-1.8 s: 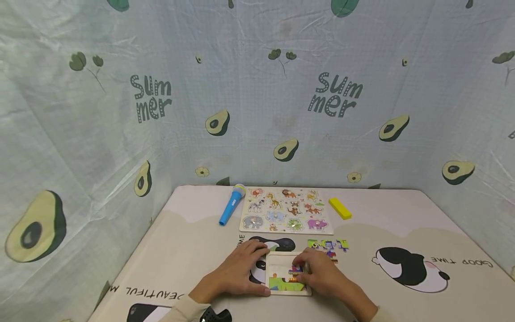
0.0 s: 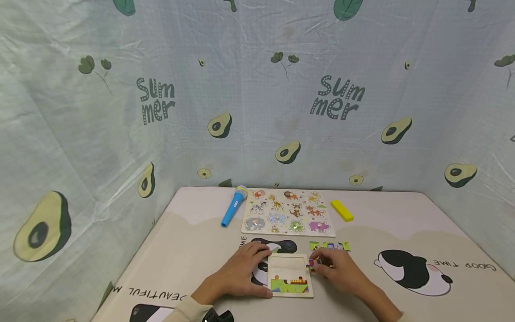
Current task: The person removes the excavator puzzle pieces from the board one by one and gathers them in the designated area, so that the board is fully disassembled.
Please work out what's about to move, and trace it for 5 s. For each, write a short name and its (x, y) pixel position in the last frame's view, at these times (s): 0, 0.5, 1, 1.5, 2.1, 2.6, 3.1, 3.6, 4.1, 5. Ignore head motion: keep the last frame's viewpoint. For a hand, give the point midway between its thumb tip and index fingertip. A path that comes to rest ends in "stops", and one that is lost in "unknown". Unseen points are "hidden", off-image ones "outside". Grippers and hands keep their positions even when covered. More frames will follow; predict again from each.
purple and green jigsaw piece: (312, 264) (334, 255) (344, 254) (346, 255) stops
right hand: (308, 263) (329, 252) (341, 252) (345, 253) (346, 255) (347, 257) (344, 254) (322, 256) (288, 269) (273, 284)

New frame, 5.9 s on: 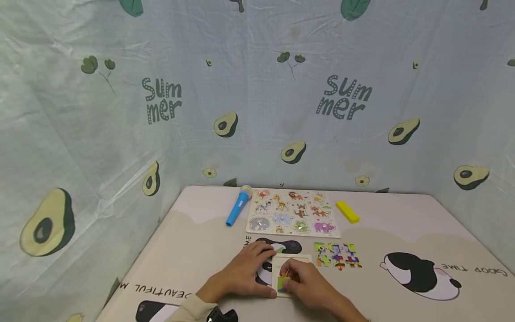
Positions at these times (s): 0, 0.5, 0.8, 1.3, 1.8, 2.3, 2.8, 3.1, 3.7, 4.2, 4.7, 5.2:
green jigsaw piece with blue patch: (283, 283) (299, 276) (308, 274) (320, 270) (322, 272) (323, 273) (323, 273) (323, 273) hidden hidden hidden hidden
green jigsaw piece with excavator tracks: (294, 287) (294, 287) (294, 287) (294, 287) (294, 287) (294, 287) (294, 287) (294, 287) (294, 287) (293, 286) (293, 285) (299, 273)
right hand: (278, 279) (291, 267) (303, 267) (315, 266) (319, 269) (320, 273) (320, 274) (319, 272) (292, 280) (288, 286) (286, 287) (292, 268)

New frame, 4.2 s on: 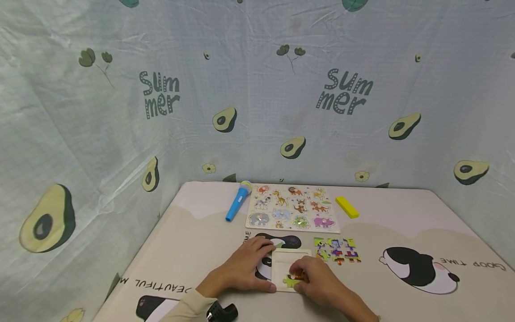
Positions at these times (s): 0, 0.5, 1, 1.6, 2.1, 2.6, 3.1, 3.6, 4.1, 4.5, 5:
green jigsaw piece with excavator tracks: (292, 281) (293, 280) (299, 268) (324, 262) (338, 265) (338, 268) stops
right hand: (288, 281) (286, 282) (292, 263) (321, 255) (336, 258) (336, 263) (337, 266) (336, 268) (327, 263) (305, 271) (298, 280)

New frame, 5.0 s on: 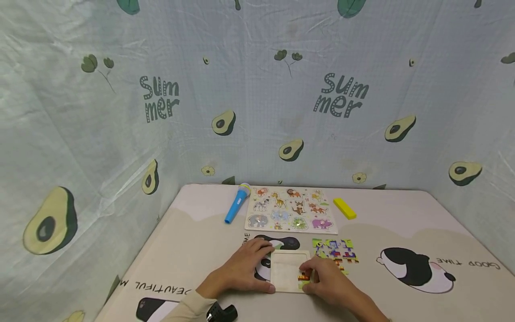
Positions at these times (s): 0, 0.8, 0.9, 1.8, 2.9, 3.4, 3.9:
green and orange corner jigsaw piece: (304, 279) (304, 279) (304, 280) (308, 271) (342, 263) (355, 268) (356, 269)
right hand: (297, 281) (296, 282) (295, 283) (299, 269) (337, 258) (348, 260) (351, 264)

